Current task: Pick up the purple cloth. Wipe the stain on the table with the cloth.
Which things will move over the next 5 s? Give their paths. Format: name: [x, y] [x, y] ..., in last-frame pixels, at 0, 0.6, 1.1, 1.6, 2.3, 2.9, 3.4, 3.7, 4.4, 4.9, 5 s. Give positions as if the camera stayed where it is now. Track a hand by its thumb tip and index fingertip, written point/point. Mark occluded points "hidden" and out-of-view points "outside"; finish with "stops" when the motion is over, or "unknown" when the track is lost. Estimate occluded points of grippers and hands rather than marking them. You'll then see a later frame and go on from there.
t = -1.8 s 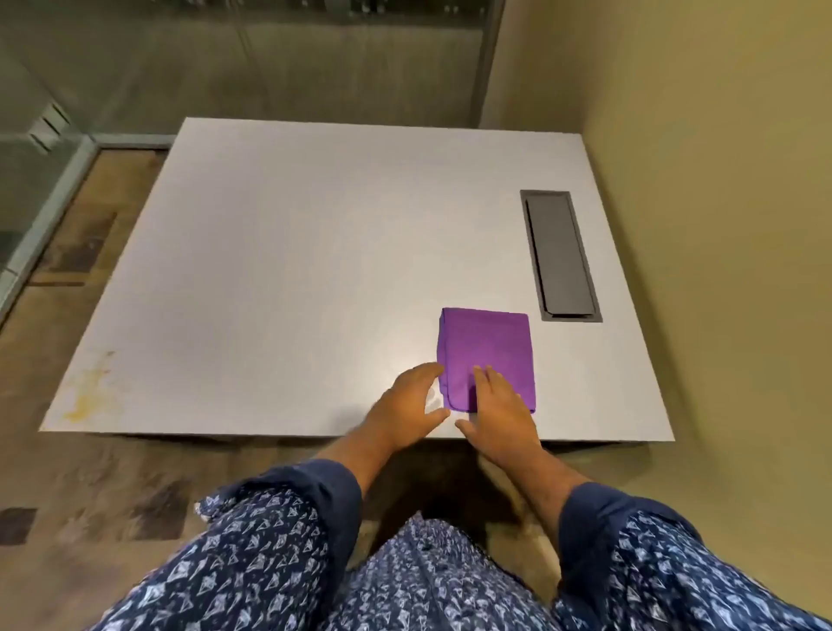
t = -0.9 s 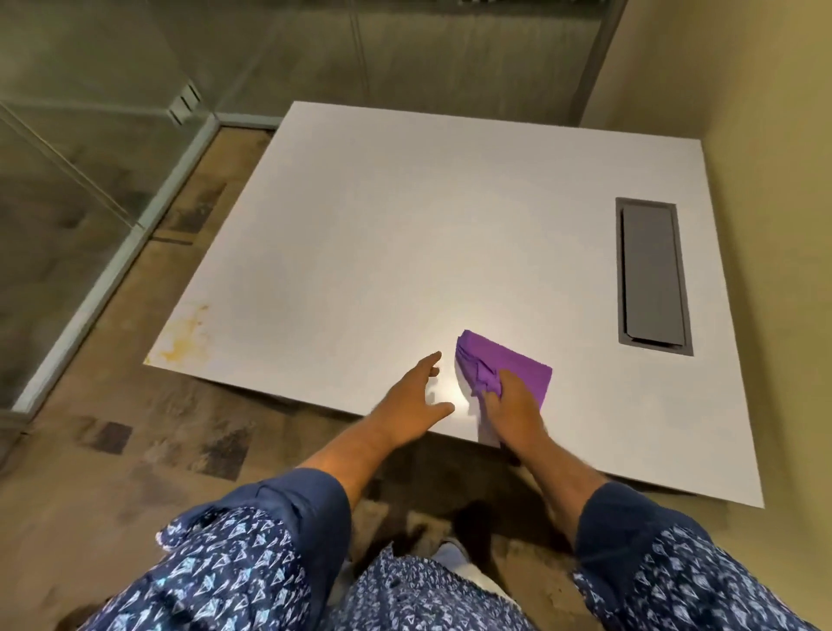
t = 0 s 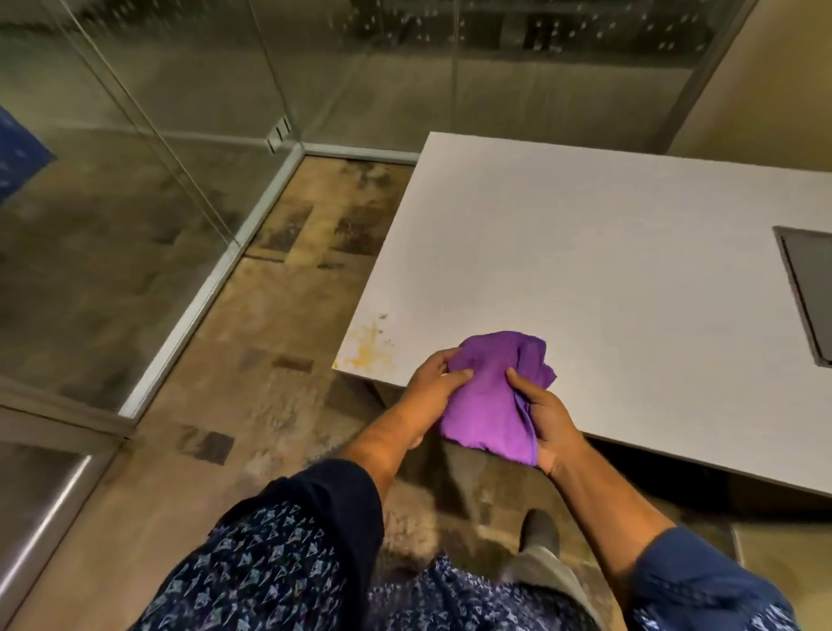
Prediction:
purple cloth: [495, 394] [436, 326] [429, 314] [430, 323] [449, 342] [448, 320] [421, 325] [395, 314] [366, 340] [381, 317] [366, 318]
left hand: [473, 375]/[468, 358] [344, 314]/[347, 307] [359, 283]/[369, 279] [379, 283]/[396, 267] stops
right hand: [497, 374]/[474, 375] [443, 317]/[441, 311] [441, 310]/[441, 300] [420, 352]/[417, 335] [428, 337]/[430, 351] [439, 330]/[454, 326] [391, 332]/[412, 316] [362, 322]/[380, 303] [335, 361]/[356, 337] [339, 320]/[373, 307] [331, 322]/[360, 307]

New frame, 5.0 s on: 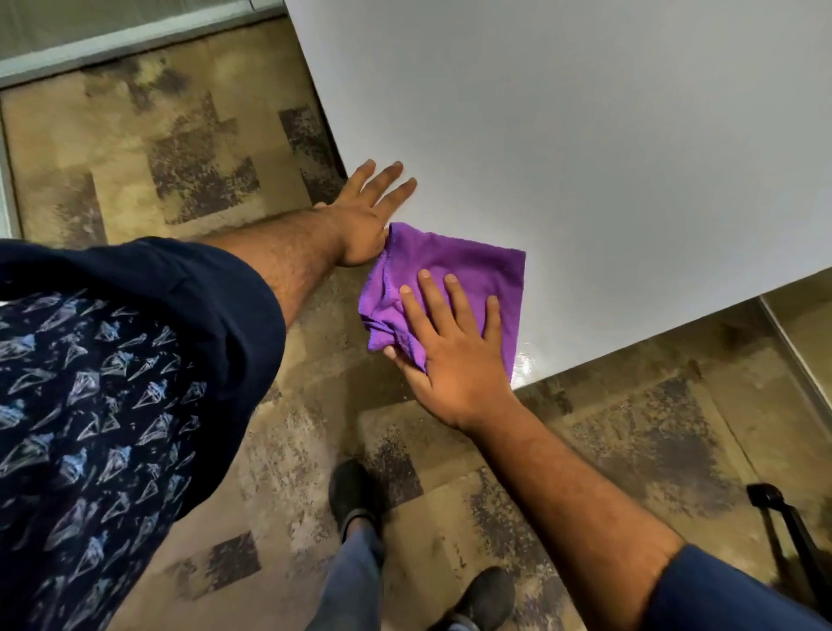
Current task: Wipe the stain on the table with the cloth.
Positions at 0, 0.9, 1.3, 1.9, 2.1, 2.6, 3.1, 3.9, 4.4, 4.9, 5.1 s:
purple cloth: [445, 299] [514, 364] [476, 284] [448, 366] [460, 356] [500, 420] [560, 384] [464, 401] [525, 375] [436, 398] [356, 389]
left hand: [395, 232]/[408, 183] [427, 242]/[408, 188] [417, 242]/[411, 188] [399, 231]/[409, 187] [424, 251]/[410, 191] [446, 280]/[427, 212] [460, 293]/[430, 216] [444, 291]/[434, 221] [440, 288]/[432, 221] [428, 285]/[433, 225] [414, 282]/[427, 226]
right hand: [389, 344]/[407, 286] [479, 414]/[498, 353] [415, 329]/[441, 271] [418, 417]/[427, 360] [442, 398]/[456, 359] [516, 425]/[513, 407] [570, 395]/[559, 377] [427, 428]/[457, 412] [487, 397]/[519, 376] [405, 423]/[420, 402] [366, 384]/[377, 373]

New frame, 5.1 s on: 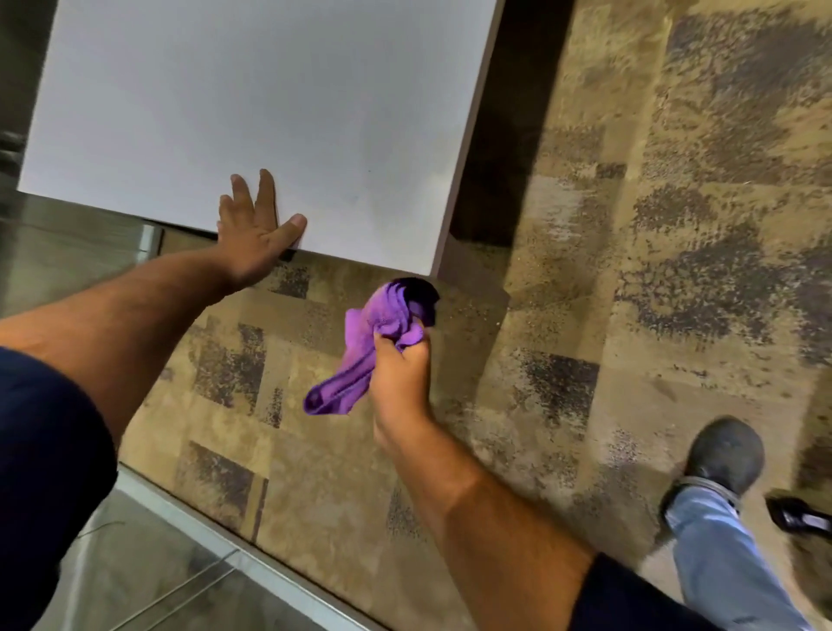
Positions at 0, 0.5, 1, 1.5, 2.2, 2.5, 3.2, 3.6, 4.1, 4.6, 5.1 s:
purple cloth: [374, 338] [377, 279] [533, 335] [489, 174] [427, 331] [312, 270] [577, 268] [408, 168] [388, 232] [331, 162] [423, 130]
left hand: [305, 224]/[273, 183] [308, 220]/[273, 185] [309, 223]/[273, 183] [311, 229]/[278, 179] [308, 224]/[273, 178] [294, 259]/[289, 233] [305, 226]/[272, 181] [302, 223]/[265, 178] [296, 302]/[249, 175] [285, 303]/[248, 180] [283, 295]/[241, 177]
right hand: [375, 326]/[373, 311] [409, 287]/[403, 263] [540, 331]/[543, 316] [490, 178]/[488, 152] [414, 356]/[429, 331] [348, 277]/[340, 252] [599, 245]/[560, 239] [362, 197]/[358, 139] [395, 294]/[352, 237] [301, 200]/[303, 127] [477, 170]/[407, 111]

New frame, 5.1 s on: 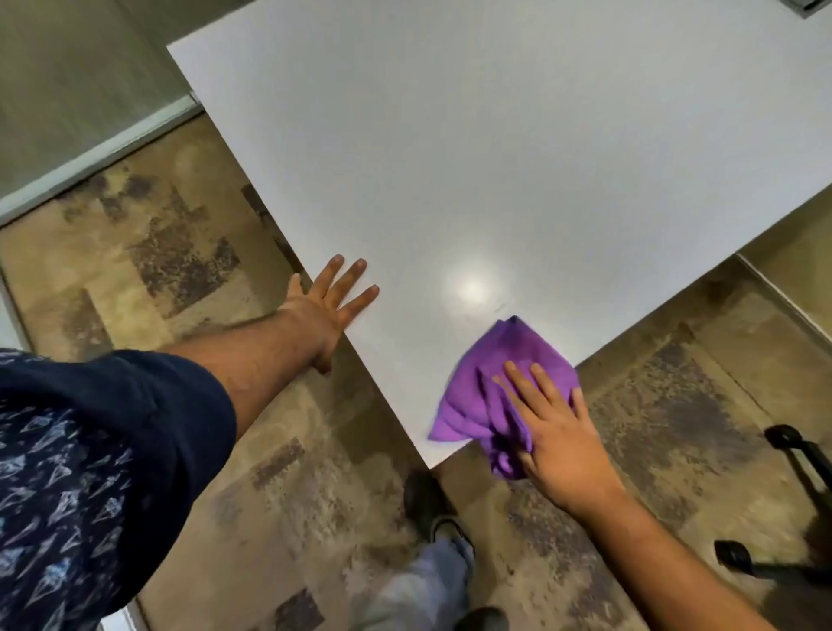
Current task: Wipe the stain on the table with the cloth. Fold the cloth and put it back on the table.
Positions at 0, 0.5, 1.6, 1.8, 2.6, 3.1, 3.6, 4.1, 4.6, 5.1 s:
purple cloth: [502, 388] [457, 398] [821, 399] outside outside outside outside outside outside outside
left hand: [323, 374]/[368, 278] [305, 367]/[371, 273] [760, 373]/[710, 340] outside outside/[805, 3] outside outside outside outside outside
right hand: [510, 440]/[504, 373] [442, 458]/[438, 386] outside/[811, 324] outside outside outside outside outside outside outside

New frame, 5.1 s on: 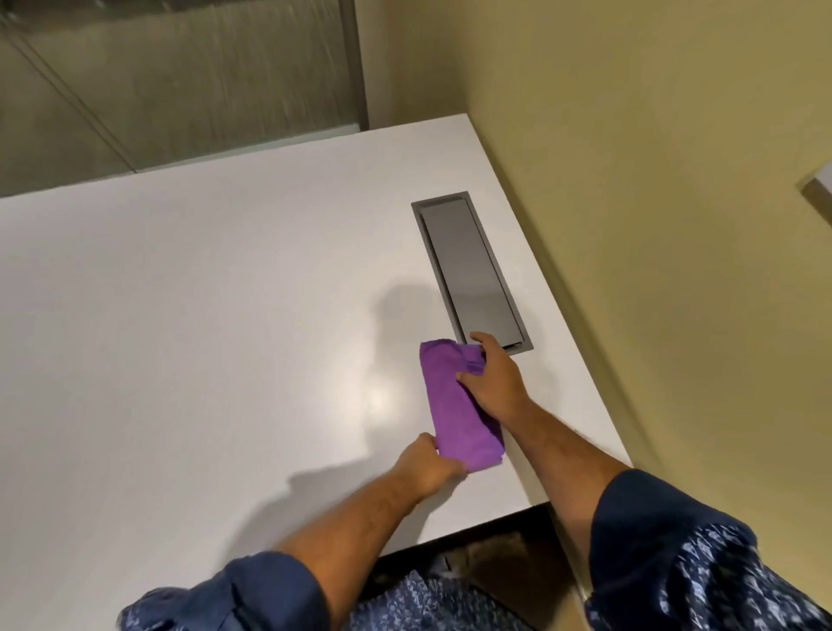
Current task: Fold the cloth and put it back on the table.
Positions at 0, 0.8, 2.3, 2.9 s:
left hand: [464, 468]/[442, 452] [440, 463]/[442, 437] [465, 392]/[432, 370] [448, 473]/[427, 462]
right hand: [460, 376]/[473, 341] [444, 444]/[462, 369] [480, 407]/[488, 376] [504, 422]/[512, 392]

